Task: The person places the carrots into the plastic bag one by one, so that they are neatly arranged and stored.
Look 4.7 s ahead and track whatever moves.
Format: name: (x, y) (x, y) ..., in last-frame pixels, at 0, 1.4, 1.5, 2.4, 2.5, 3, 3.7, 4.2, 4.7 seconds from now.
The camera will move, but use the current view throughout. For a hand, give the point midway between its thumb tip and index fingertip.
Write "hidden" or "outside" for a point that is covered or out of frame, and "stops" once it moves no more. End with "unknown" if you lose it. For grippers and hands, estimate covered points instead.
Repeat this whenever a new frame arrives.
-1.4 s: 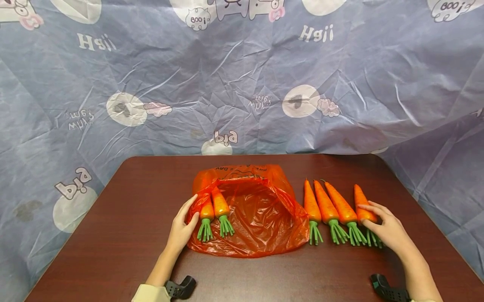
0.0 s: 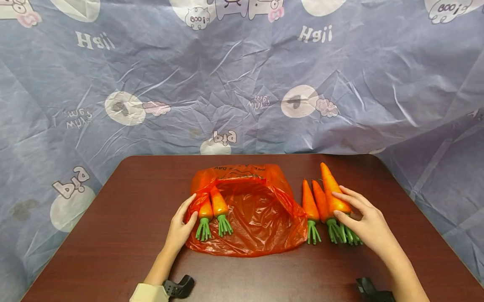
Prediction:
orange carrot with green top: (335, 196) (291, 212) (288, 214) (260, 214) (258, 212) (249, 208) (235, 204) stops
right hand: (338, 203) (297, 220) (294, 221) (264, 220) (262, 219) (252, 211) (237, 206) stops

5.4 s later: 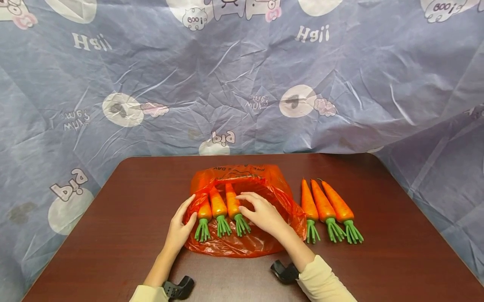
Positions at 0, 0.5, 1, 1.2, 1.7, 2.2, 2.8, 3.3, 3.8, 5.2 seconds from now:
orange carrot with green top: (341, 208) (341, 208) (341, 208) (341, 208) (341, 208) (341, 208) (341, 207) (342, 207) (343, 201) (305, 210)
right hand: (242, 203) (253, 198) (278, 193) (288, 193) (317, 192) (338, 198) (343, 210) (346, 210) (346, 204) (313, 214)

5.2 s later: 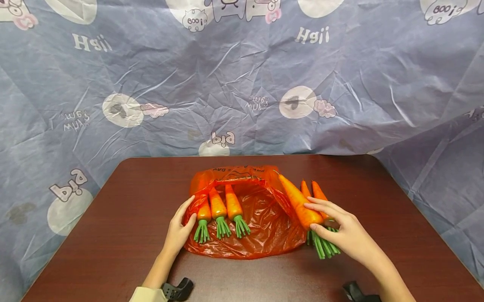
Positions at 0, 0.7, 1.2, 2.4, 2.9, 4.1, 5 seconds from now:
orange carrot with green top: (305, 212) (283, 225) (268, 218) (249, 204) stops
right hand: (312, 216) (289, 230) (273, 223) (252, 207) (248, 207) (246, 204) (275, 200)

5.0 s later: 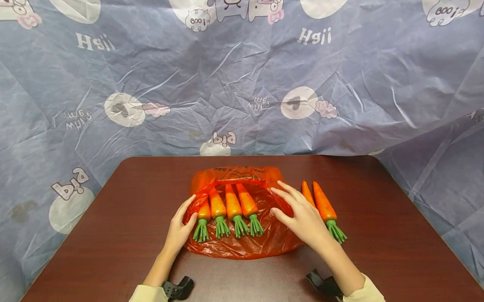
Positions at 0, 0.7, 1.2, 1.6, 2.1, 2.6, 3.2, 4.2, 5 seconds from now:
orange carrot with green top: (325, 208) (325, 208) (325, 208) (324, 208) (324, 208) (327, 205) (323, 203) (300, 215) (275, 219)
right hand: (276, 200) (316, 206) (328, 214) (327, 217) (329, 215) (331, 211) (326, 210) (308, 224) (281, 230)

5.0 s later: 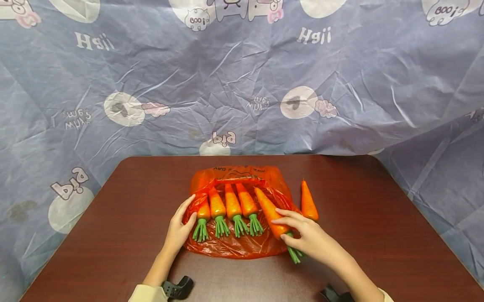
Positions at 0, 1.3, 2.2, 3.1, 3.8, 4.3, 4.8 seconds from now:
orange carrot with green top: (275, 219) (261, 202) stops
right hand: (281, 229) (265, 208) (261, 206) (265, 211) (296, 210) (314, 203) (313, 208)

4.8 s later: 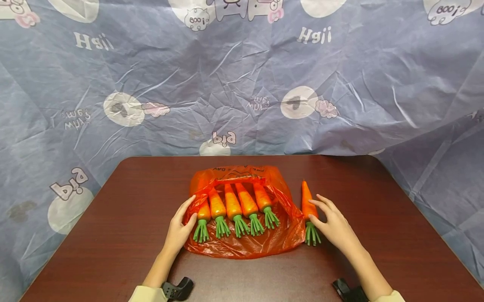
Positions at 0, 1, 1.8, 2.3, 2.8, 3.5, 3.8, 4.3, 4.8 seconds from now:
orange carrot with green top: (309, 207) (310, 208) (313, 204) (310, 200) (305, 203) (289, 216) (281, 224) (273, 222) (265, 214)
right hand: (314, 209) (313, 214) (318, 209) (316, 207) (312, 210) (297, 225) (289, 233) (278, 229) (269, 220)

